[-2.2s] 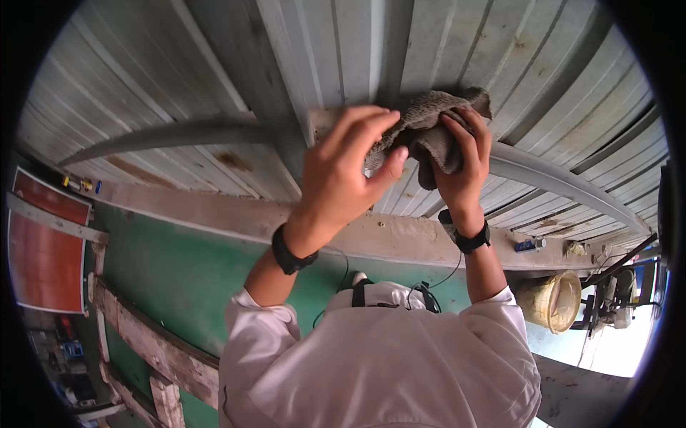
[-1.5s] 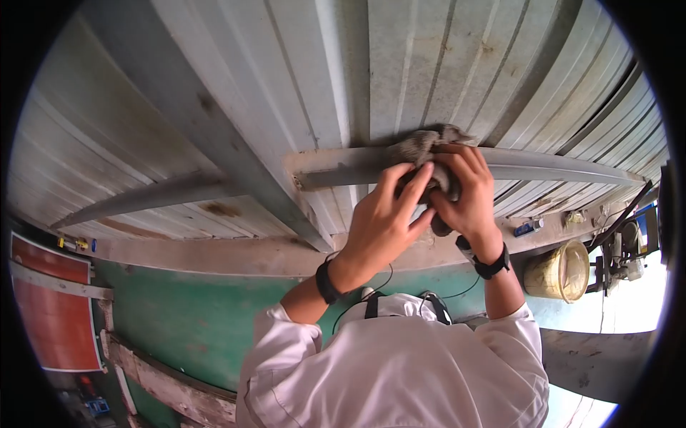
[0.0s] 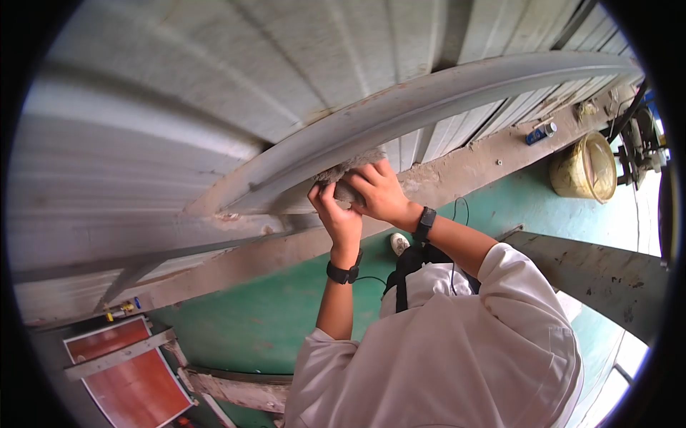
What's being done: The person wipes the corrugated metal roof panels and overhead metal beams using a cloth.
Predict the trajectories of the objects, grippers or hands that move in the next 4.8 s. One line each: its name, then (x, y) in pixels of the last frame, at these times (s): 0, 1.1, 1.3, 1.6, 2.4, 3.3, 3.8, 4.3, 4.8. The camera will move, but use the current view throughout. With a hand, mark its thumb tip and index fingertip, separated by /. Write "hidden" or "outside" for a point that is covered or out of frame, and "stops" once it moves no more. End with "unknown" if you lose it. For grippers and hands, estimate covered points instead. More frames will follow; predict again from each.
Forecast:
gray-brown cleaning cloth: (349, 177) (389, 156) (386, 153) (379, 174) (401, 164) (275, 264) (239, 247) (160, 259) (250, 240)
left hand: (352, 190)/(332, 180) (405, 174)/(385, 161) (400, 170)/(379, 157) (376, 191)/(373, 174) (399, 178)/(396, 162) (329, 271)/(277, 296) (251, 265)/(210, 259) (196, 281)/(143, 274) (260, 264)/(232, 256)
right hand: (355, 200)/(343, 178) (392, 185)/(397, 159) (390, 179)/(394, 154) (382, 193)/(386, 172) (403, 175)/(407, 160) (302, 294)/(273, 282) (252, 276)/(239, 255) (186, 296)/(169, 253) (266, 269)/(266, 240)

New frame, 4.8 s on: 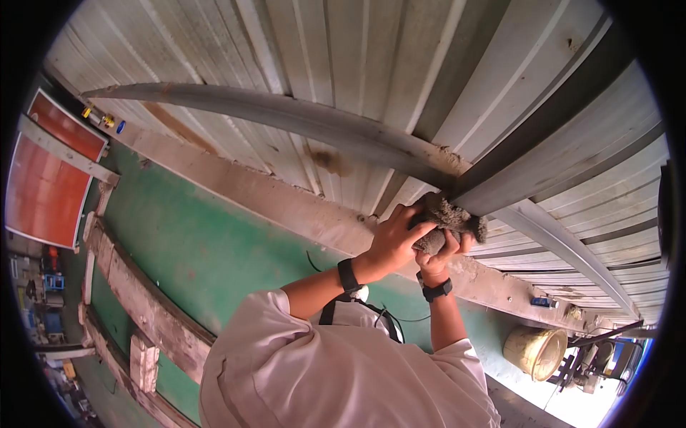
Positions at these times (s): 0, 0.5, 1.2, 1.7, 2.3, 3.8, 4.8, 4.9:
gray-brown cleaning cloth: (443, 221) (414, 241) (203, 71) (240, 18) (207, 39) (318, 109) (275, 111) (326, 128)
left hand: (422, 243)/(435, 221) (393, 255)/(404, 226) (213, 111)/(177, 63) (233, 55)/(209, 12) (213, 64)/(196, 38) (299, 132)/(307, 103) (260, 132)/(266, 103) (309, 147)/(315, 117)
right hand: (416, 249)/(443, 231) (395, 267)/(423, 240) (230, 105)/(193, 79) (253, 60)/(217, 23) (208, 68)/(187, 46) (306, 143)/(297, 97) (280, 143)/(263, 104) (329, 161)/(314, 119)

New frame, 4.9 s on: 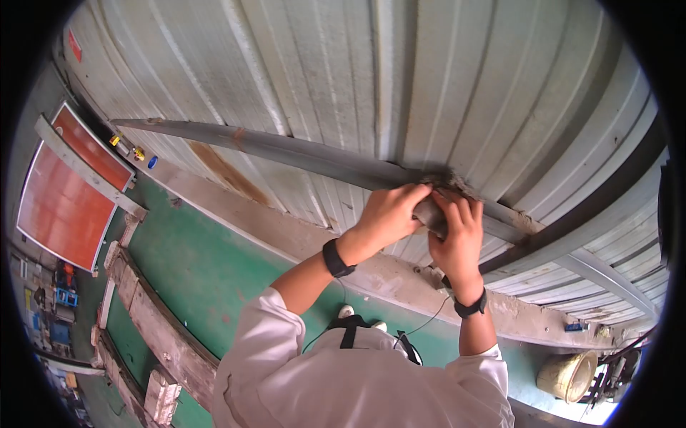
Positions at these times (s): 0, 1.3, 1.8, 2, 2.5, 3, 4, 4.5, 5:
gray-brown cleaning cloth: (439, 199) (291, 136) (336, 132) (311, 151) (320, 172) (330, 194) (350, 225) (321, 196) (333, 225)
left hand: (417, 214)/(428, 188) (277, 156)/(277, 119) (321, 148)/(327, 115) (297, 168)/(303, 140) (297, 181)/(299, 157) (321, 209)/(323, 184) (336, 236)/(341, 221) (317, 200)/(323, 182) (322, 225)/(332, 215)
right hand: (441, 228)/(437, 193) (293, 171)/(277, 127) (332, 159)/(329, 119) (303, 174)/(305, 142) (318, 202)/(306, 172) (333, 206)/(334, 189) (343, 246)/(344, 220) (330, 207)/(329, 185) (327, 241)/(341, 219)

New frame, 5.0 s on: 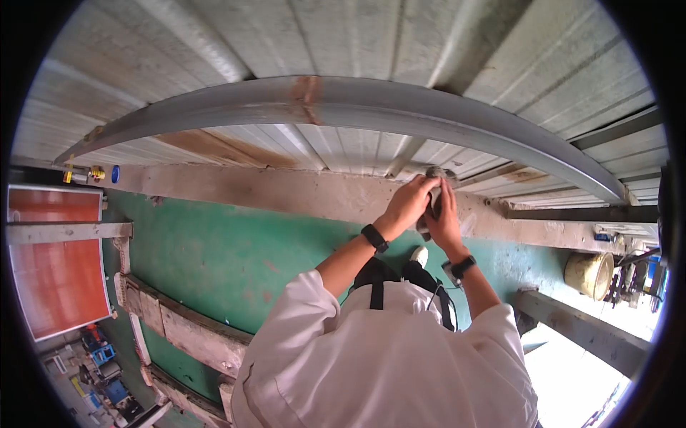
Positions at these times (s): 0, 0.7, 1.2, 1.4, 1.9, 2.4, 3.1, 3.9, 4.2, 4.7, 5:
gray-brown cleaning cloth: (436, 190) (282, 102) (328, 96) (419, 106) (572, 174) (515, 148) (231, 109) (261, 16) outside (469, 42) hidden
left hand: (426, 195)/(437, 179) (306, 165)/(253, 108) (314, 121)/(303, 108) (403, 124)/(395, 108) (565, 185)/(559, 167) (513, 162)/(497, 152) (250, 141)/(215, 106) (265, 65)/(213, 34) (223, 16)/(187, 9) (442, 87)/(420, 45) unknown
right hand: (428, 209)/(443, 179) (288, 152)/(265, 92) (322, 140)/(321, 107) (410, 142)/(412, 116) (558, 184)/(569, 163) (493, 165)/(507, 137) (249, 152)/(208, 108) (299, 76)/(266, 36) (256, 27)/outside (445, 102)/(467, 49) (482, 12)/outside

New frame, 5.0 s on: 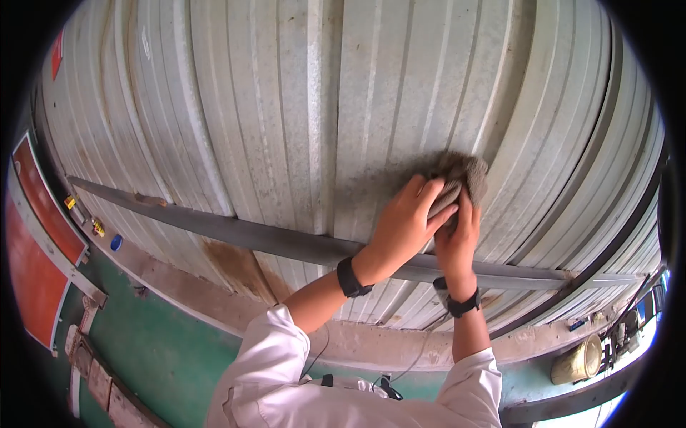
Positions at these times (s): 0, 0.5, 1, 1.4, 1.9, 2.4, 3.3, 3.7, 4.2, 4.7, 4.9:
gray-brown cleaning cloth: (458, 184) (370, 216) (327, 182) (342, 247) (430, 274) (374, 296) (390, 313) (402, 292) (384, 306) (313, 286) (284, 282)
left hand: (451, 207)/(442, 181) (358, 237)/(347, 219) (328, 203)/(320, 193) (343, 270)/(334, 253) (421, 293)/(413, 281) (368, 309)/(363, 294) (383, 319)/(381, 309) (404, 300)/(402, 279) (376, 313)/(377, 304) (307, 294)/(307, 283) (275, 294)/(271, 278)
right hand: (448, 217)/(458, 183) (366, 251)/(364, 223) (341, 225)/(332, 190) (344, 283)/(349, 260) (421, 296)/(431, 280) (371, 310)/(378, 295) (383, 322)/(393, 306) (392, 295)/(419, 283) (377, 312)/(395, 303) (312, 297)/(323, 282) (287, 298)/(289, 276)

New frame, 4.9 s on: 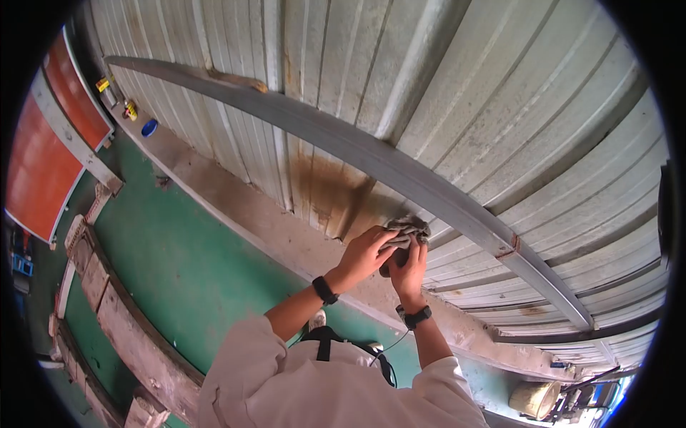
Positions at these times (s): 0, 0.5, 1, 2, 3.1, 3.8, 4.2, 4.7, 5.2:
gray-brown cleaning cloth: (404, 238) (472, 202) (406, 157) (520, 256) (446, 66) (565, 144) (534, 165) (449, 34) (411, 163)
left hand: (393, 250)/(396, 231) (452, 228)/(462, 193) (388, 180)/(393, 154) (514, 261)/(516, 248) (425, 93)/(432, 59) (549, 168)/(574, 144) (511, 178)/(529, 157) (426, 54)/(426, 21) (404, 184)/(400, 160)
right hand: (393, 254)/(410, 231) (450, 230)/(473, 205) (385, 197)/(402, 167) (510, 276)/(522, 262) (431, 123)/(439, 87) (525, 179)/(565, 153) (498, 185)/(534, 164) (433, 86)/(438, 44) (397, 207)/(409, 181)

